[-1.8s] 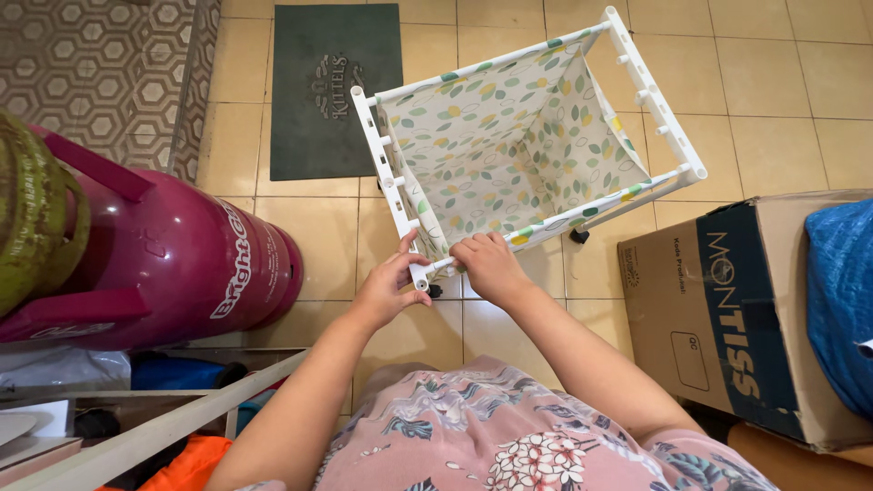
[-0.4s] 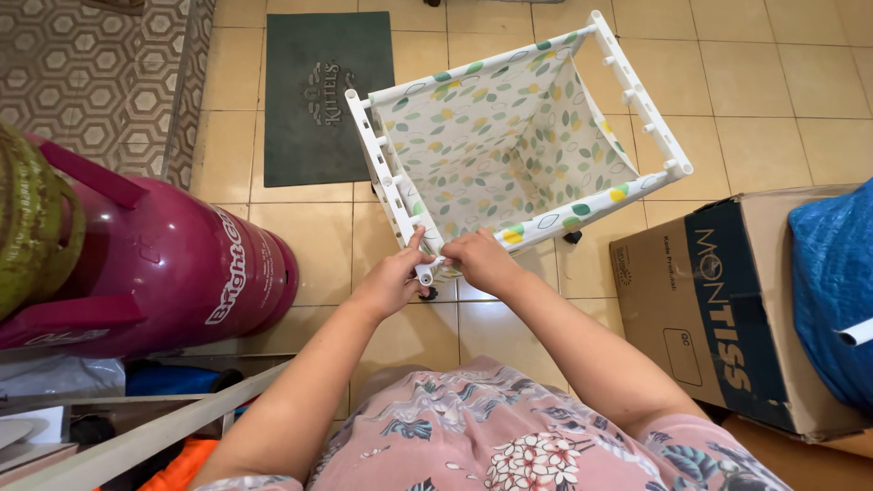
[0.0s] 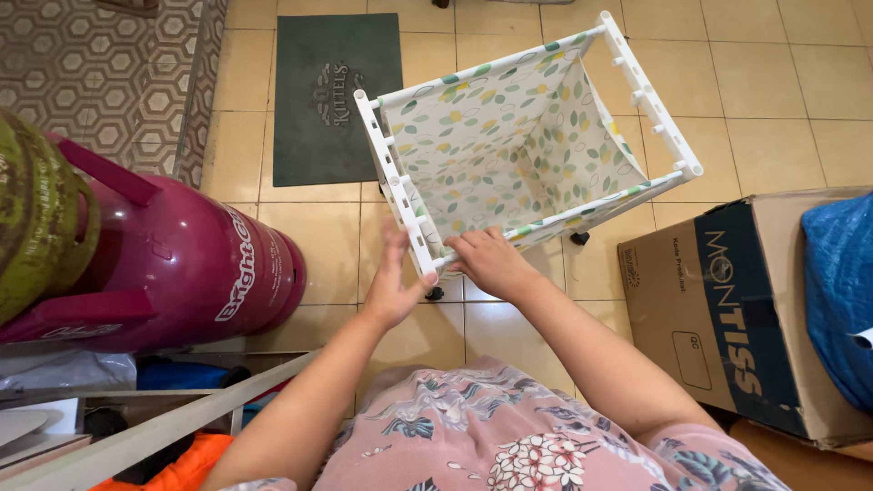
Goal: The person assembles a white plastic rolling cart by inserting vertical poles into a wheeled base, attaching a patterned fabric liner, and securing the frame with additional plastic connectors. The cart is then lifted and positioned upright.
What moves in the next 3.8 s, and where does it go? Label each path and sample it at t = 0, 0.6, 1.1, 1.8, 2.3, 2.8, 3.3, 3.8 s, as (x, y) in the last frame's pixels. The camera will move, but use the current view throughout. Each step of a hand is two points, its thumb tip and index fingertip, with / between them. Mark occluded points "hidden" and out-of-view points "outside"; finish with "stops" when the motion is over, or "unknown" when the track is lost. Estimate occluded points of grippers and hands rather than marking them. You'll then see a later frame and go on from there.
white rolling cart with leaf-patterned liner: (516, 153) (512, 154) (514, 155) (521, 164) (544, 202) stops
left hand: (435, 274)/(405, 223) (436, 267)/(424, 249) (432, 260)/(425, 247) (419, 244)/(420, 241) (413, 247)/(402, 232) (403, 234)/(395, 224) (403, 233)/(410, 228) (403, 233)/(410, 230)
right hand: (454, 268)/(449, 245) (465, 265)/(446, 240) (455, 266)/(453, 253) (442, 266)/(444, 264) (437, 281)/(435, 249) (438, 287)/(433, 262) (423, 274)/(410, 266) (426, 279)/(422, 271)

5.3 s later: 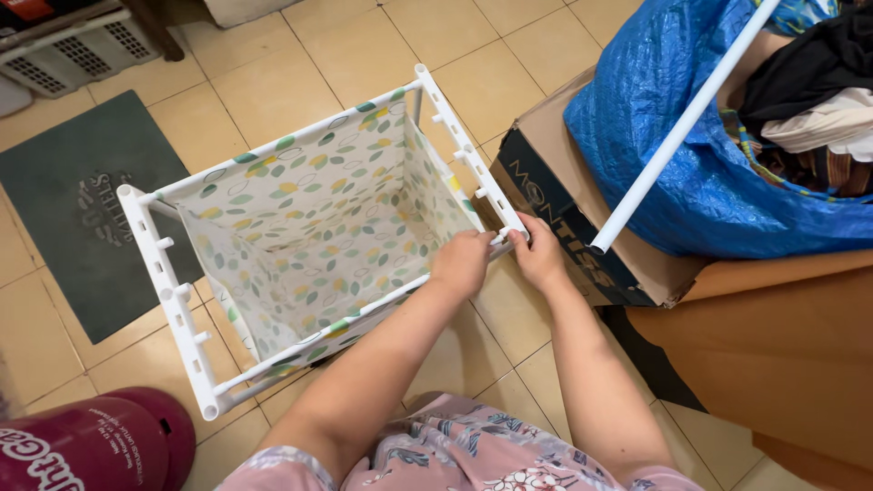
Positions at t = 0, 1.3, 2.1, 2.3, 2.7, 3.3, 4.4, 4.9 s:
white rolling cart with leaf-patterned liner: (325, 243) (323, 240) (310, 239) (304, 242) (298, 245) (314, 215) (313, 227) (327, 265)
left hand: (487, 248)/(495, 234) (494, 241)/(496, 234) (483, 252)/(488, 236) (482, 246)/(479, 242) (477, 248)/(470, 252) (469, 272)/(462, 271) (472, 302)/(460, 300) (488, 311)/(473, 306)
right hand: (512, 231)/(515, 213) (509, 229)/(510, 213) (504, 231)/(503, 200) (501, 234)/(501, 205) (495, 237)/(496, 220) (490, 270)/(495, 243) (494, 268)/(493, 273) (515, 235)/(507, 234)

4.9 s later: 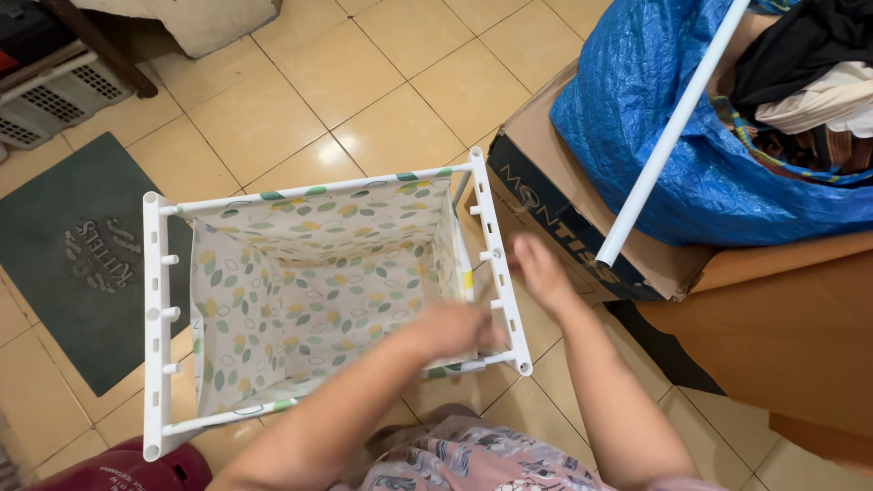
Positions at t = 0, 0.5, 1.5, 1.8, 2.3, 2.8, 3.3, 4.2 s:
white rolling cart with leaf-patterned liner: (327, 297) (322, 298) (320, 317) (347, 309) (358, 318) (362, 303) (347, 281) (386, 305)
left hand: (495, 330)/(479, 324) (446, 174)/(445, 169) (456, 201)/(455, 197) (346, 209)/(324, 170) (193, 323)/(173, 302) (225, 355)/(183, 346) (260, 364)/(217, 361) (266, 392)/(165, 406)
right hand: (516, 246)/(508, 245) (470, 173)/(475, 151) (472, 200)/(479, 173) (481, 185)/(487, 159) (493, 227)/(505, 198) (379, 215)/(378, 171) (214, 322)/(192, 290) (231, 353)/(230, 359)

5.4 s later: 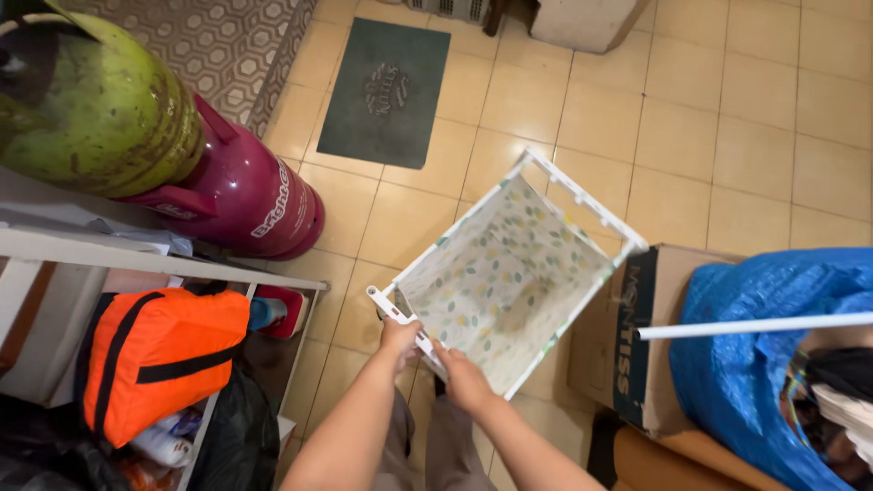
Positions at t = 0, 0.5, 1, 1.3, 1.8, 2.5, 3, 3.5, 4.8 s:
white rolling cart with leaf-patterned liner: (505, 280) (535, 307) (565, 339) (588, 404) outside outside outside outside hidden
left hand: (422, 326)/(413, 319) (430, 397)/(424, 372) (464, 457)/(465, 442) outside (537, 457)/(555, 418) outside outside outside unknown
right hand: (458, 378)/(436, 337) (530, 434)/(510, 395) (543, 475)/(588, 484) outside outside outside outside unknown

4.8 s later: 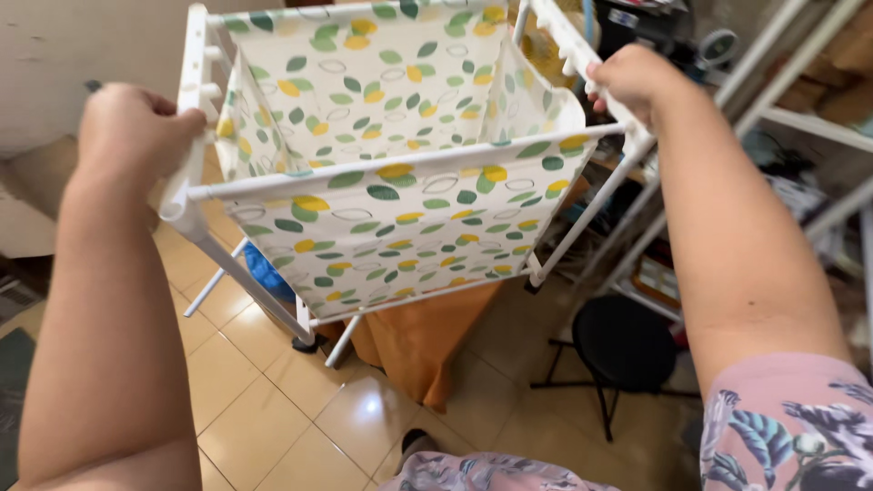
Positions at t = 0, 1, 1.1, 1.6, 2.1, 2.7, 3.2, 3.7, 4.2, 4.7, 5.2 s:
white rolling cart with leaf-patterned liner: (396, 170) (373, 157) (382, 154) (393, 134) (381, 125) (373, 127) (366, 140) (361, 134) (359, 131) (327, 186) (331, 199)
left hand: (199, 121)/(184, 124) (188, 187)/(172, 199) (195, 196)/(180, 212) (238, 189)/(200, 195) (498, 95)/(480, 98) (496, 109)/(482, 114) (497, 121)/(486, 118) (496, 103)/(484, 108) (493, 75)/(470, 90) (361, 6)/outside (360, 33)/(365, 29)
right hand: (590, 70)/(590, 91) (493, 43)/(491, 60) (490, 40)/(487, 55) (490, 31)/(474, 25) (517, 88)/(488, 42) (515, 104)/(504, 85) (518, 103)/(508, 89) (506, 79)/(477, 46) (476, 26)/(451, 4) outside outside/(370, 9)

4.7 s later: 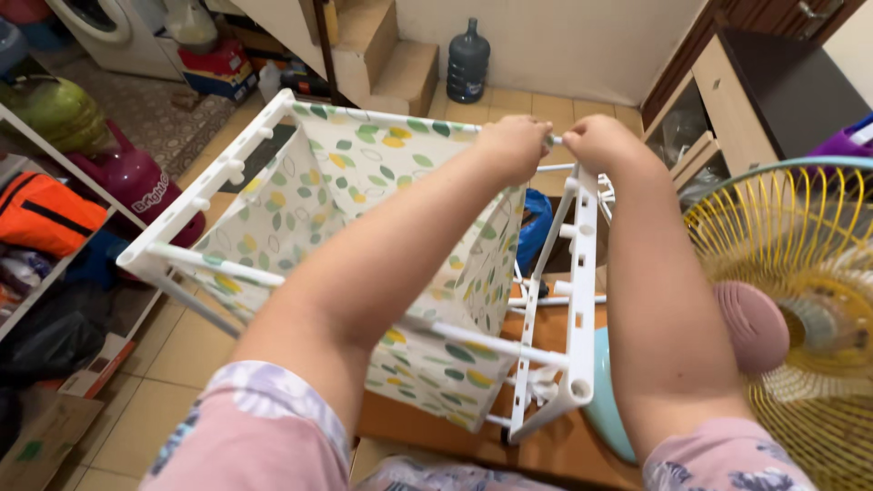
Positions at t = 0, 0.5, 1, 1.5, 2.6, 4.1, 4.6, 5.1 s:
white rolling cart with leaf-patterned liner: (375, 259) (365, 272) (393, 281) (364, 269) (347, 252) (390, 272) (394, 274) (400, 273)
left hand: (544, 151)/(547, 138) (530, 169)/(541, 169) (495, 170)/(499, 117) (152, 217)/(152, 218) (175, 260)/(206, 254) (285, 148)/(286, 153) (283, 152)/(287, 158) (256, 195)/(245, 182)
right hand: (569, 140)/(575, 134) (566, 139)/(574, 154) (580, 141)/(589, 129) (269, 248)/(266, 236) (197, 283)/(227, 284) (313, 144)/(321, 143) (307, 140)/(314, 144) (465, 139)/(466, 104)

